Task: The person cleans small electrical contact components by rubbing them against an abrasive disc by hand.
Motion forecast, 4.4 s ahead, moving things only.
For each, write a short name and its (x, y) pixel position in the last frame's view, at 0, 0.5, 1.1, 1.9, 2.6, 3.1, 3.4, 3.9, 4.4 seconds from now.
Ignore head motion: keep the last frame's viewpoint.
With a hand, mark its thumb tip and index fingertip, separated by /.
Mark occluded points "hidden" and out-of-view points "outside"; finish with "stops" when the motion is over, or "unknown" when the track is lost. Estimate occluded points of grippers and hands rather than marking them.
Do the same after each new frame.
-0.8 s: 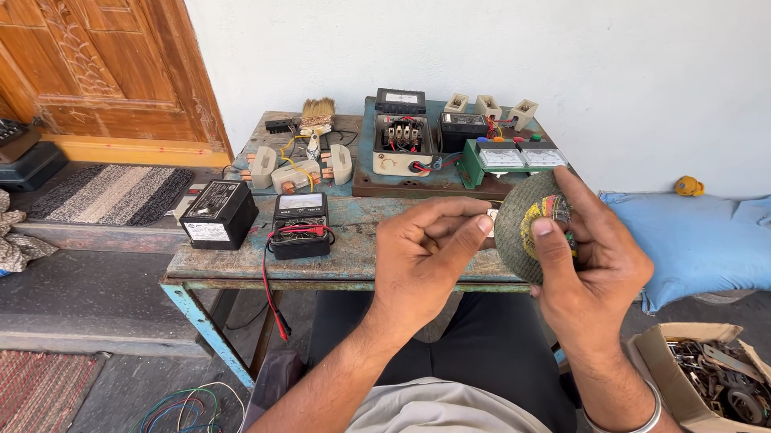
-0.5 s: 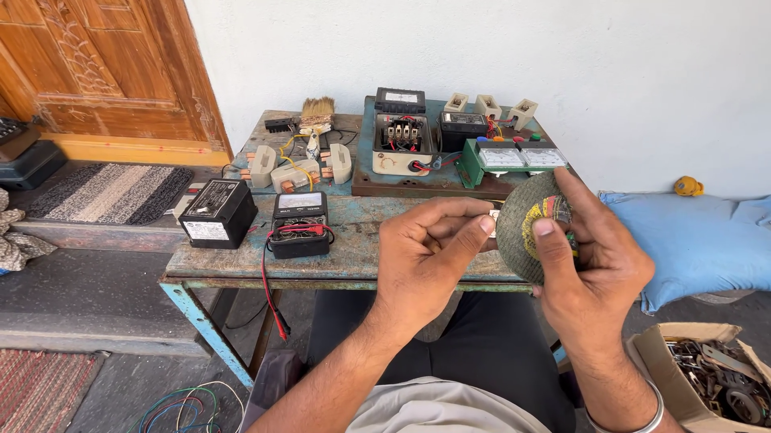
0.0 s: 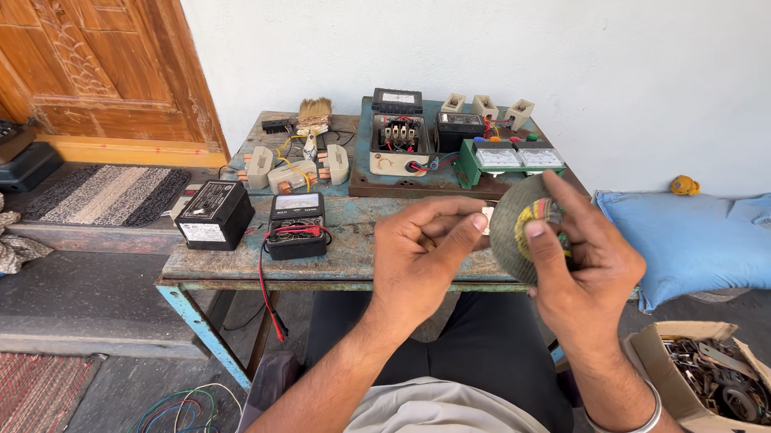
green abrasive disc with yellow label: (543, 230) (550, 225) (540, 226) (524, 234) (530, 229) (516, 240) (517, 238) (507, 244) (521, 237)
small metal electrical contact: (487, 219) (493, 224) (472, 209) (470, 211) (472, 207) (468, 206) (468, 203) (466, 198) (472, 208)
left hand: (477, 222)/(485, 205) (483, 229)/(490, 211) (462, 212)/(467, 198) (458, 208)/(467, 210) (454, 209)/(464, 210) (448, 207)/(460, 207) (449, 204)/(459, 204) (448, 200)/(455, 198) (457, 206)/(464, 206)
right hand: (534, 223)/(554, 181) (541, 219)/(560, 173) (536, 222)/(553, 176) (515, 230)/(527, 186) (521, 223)/(539, 178) (505, 236)/(520, 192) (507, 231)/(525, 185) (495, 237)/(510, 190) (514, 230)/(526, 186)

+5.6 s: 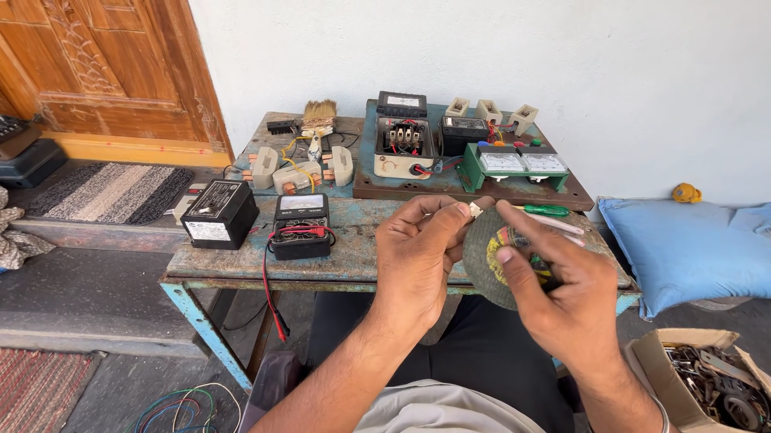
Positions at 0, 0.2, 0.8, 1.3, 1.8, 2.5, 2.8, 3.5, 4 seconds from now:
green abrasive disc with yellow label: (514, 256) (517, 253) (517, 246) (523, 233) (520, 233) (518, 236) (508, 245) (515, 238) (544, 209)
small metal electrical contact: (475, 210) (476, 212) (474, 205) (474, 206) (471, 206) (468, 207) (466, 205) (472, 206) (441, 205)
left hand: (461, 208)/(462, 205) (461, 210)/(465, 211) (464, 210)/(461, 207) (464, 215)/(467, 203) (459, 215)/(463, 205) (457, 214)/(460, 206) (455, 212)/(459, 202) (464, 214)/(466, 204) (435, 204)/(437, 195)
right hand: (505, 254)/(509, 207) (512, 248)/(522, 200) (506, 241)/(517, 195) (515, 228)/(525, 186) (513, 228)/(528, 184) (508, 230)/(518, 188) (502, 239)/(511, 197) (507, 233)/(524, 193) (541, 201)/(554, 177)

